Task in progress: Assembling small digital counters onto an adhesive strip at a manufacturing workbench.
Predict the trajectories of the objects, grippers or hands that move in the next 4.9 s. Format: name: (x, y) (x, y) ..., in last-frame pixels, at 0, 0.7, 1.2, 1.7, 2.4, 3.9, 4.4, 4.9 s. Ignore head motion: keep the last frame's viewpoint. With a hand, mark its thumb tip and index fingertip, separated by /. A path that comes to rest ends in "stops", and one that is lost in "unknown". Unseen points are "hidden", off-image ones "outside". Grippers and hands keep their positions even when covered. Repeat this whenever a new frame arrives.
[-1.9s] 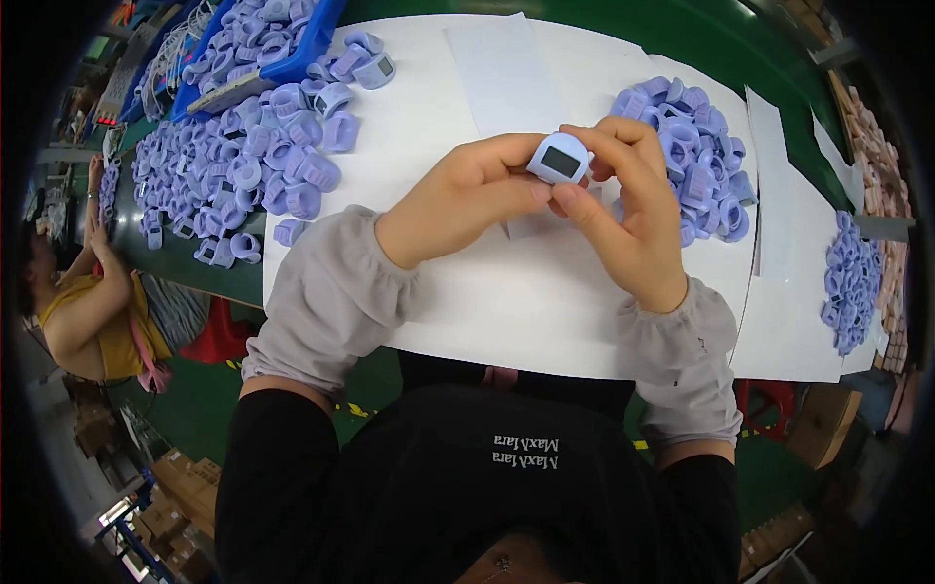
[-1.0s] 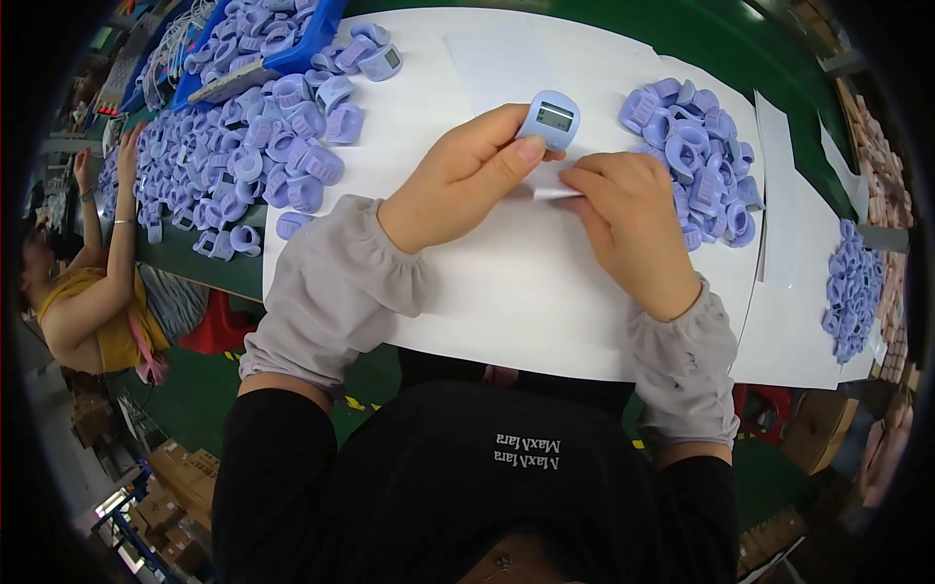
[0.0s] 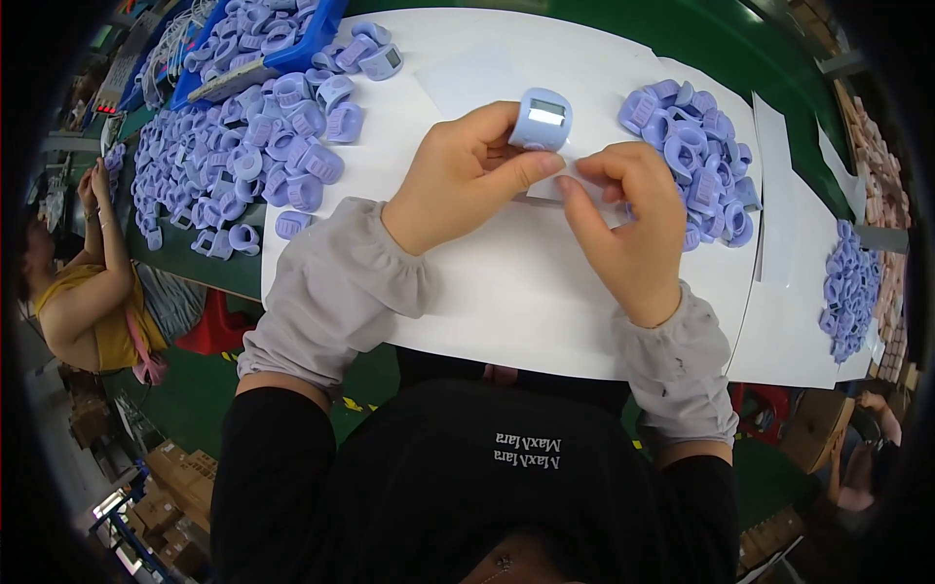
lavender digital finger counter: (542, 120) (535, 111) (534, 109) (571, 172) (574, 173) (670, 129) hidden hidden
lavender digital finger counter: (381, 63) (381, 63) (381, 63) (381, 63) (381, 63) (384, 62) (576, 144) (567, 143)
glossy white adhesive film backing strip: (504, 117) (509, 124) (507, 124) (525, 162) stops
left hand: (551, 158)/(546, 130) (543, 150)/(539, 125) (545, 146)/(540, 126) (560, 204)/(569, 175) (563, 208)/(570, 178) (395, 72)/(383, 49) (554, 173)/(581, 154) (547, 175)/(566, 153)
right hand: (578, 184)/(585, 173) (591, 187)/(604, 170) (574, 187)/(581, 176) (591, 203)/(601, 191) unknown

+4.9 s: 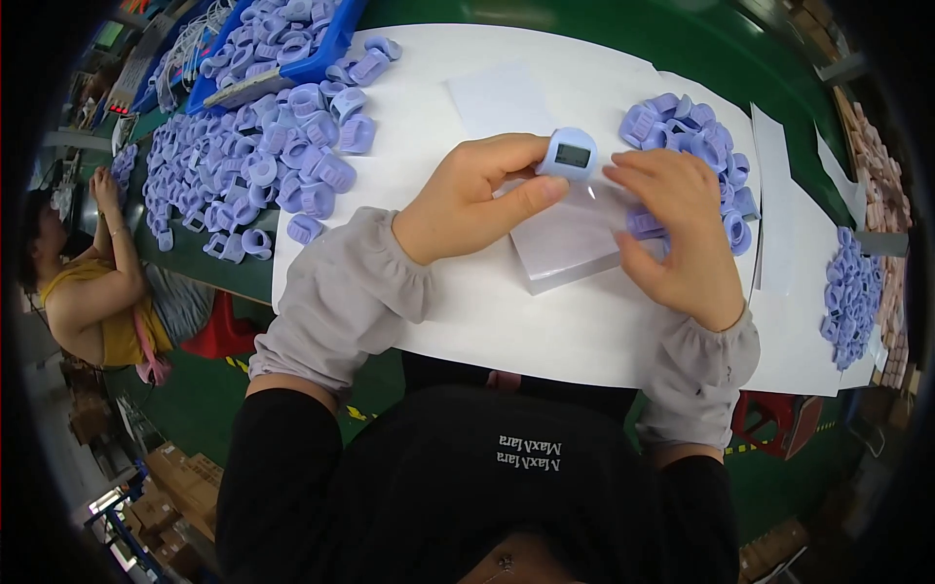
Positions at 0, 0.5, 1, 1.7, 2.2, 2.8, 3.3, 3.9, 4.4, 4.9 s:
lavender digital finger counter: (570, 155) (509, 103) (533, 111) (544, 127) (539, 120) (546, 125) (545, 128) (579, 183) stops
glossy white adhesive film backing strip: (535, 182) (526, 183) (524, 149) (541, 144) (534, 144) (530, 148) (530, 153) (537, 157) stops
left hand: (552, 186)/(570, 165) (517, 123)/(523, 121) (559, 181)/(539, 117) (546, 182)/(537, 119) (547, 176)/(536, 115) (550, 179)/(541, 121) (548, 185)/(541, 125) (568, 211)/(577, 185) stops
right hand: (631, 238)/(620, 172) (571, 252)/(582, 199) (573, 197)/(578, 154) (586, 187)/(585, 172) (584, 190)/(581, 174) (585, 196)/(585, 183) (583, 211)/(588, 203) (588, 211)/(600, 205) (588, 209)/(598, 202) (592, 205)/(597, 194)

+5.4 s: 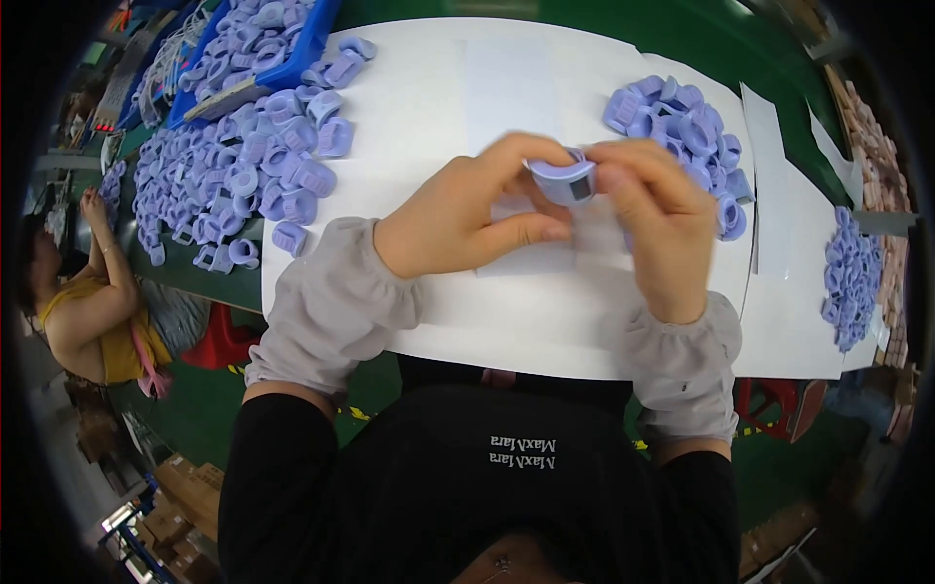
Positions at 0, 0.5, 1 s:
lavender digital finger counter: (564, 178) (686, 144) (693, 157)
lavender digital finger counter: (335, 137) (432, 153) (542, 184)
left hand: (553, 218)/(557, 169) (387, 106)/(360, 96) (522, 178)/(546, 170)
right hand: (609, 179)/(601, 145) (684, 158)/(693, 126) (537, 223)/(531, 147)

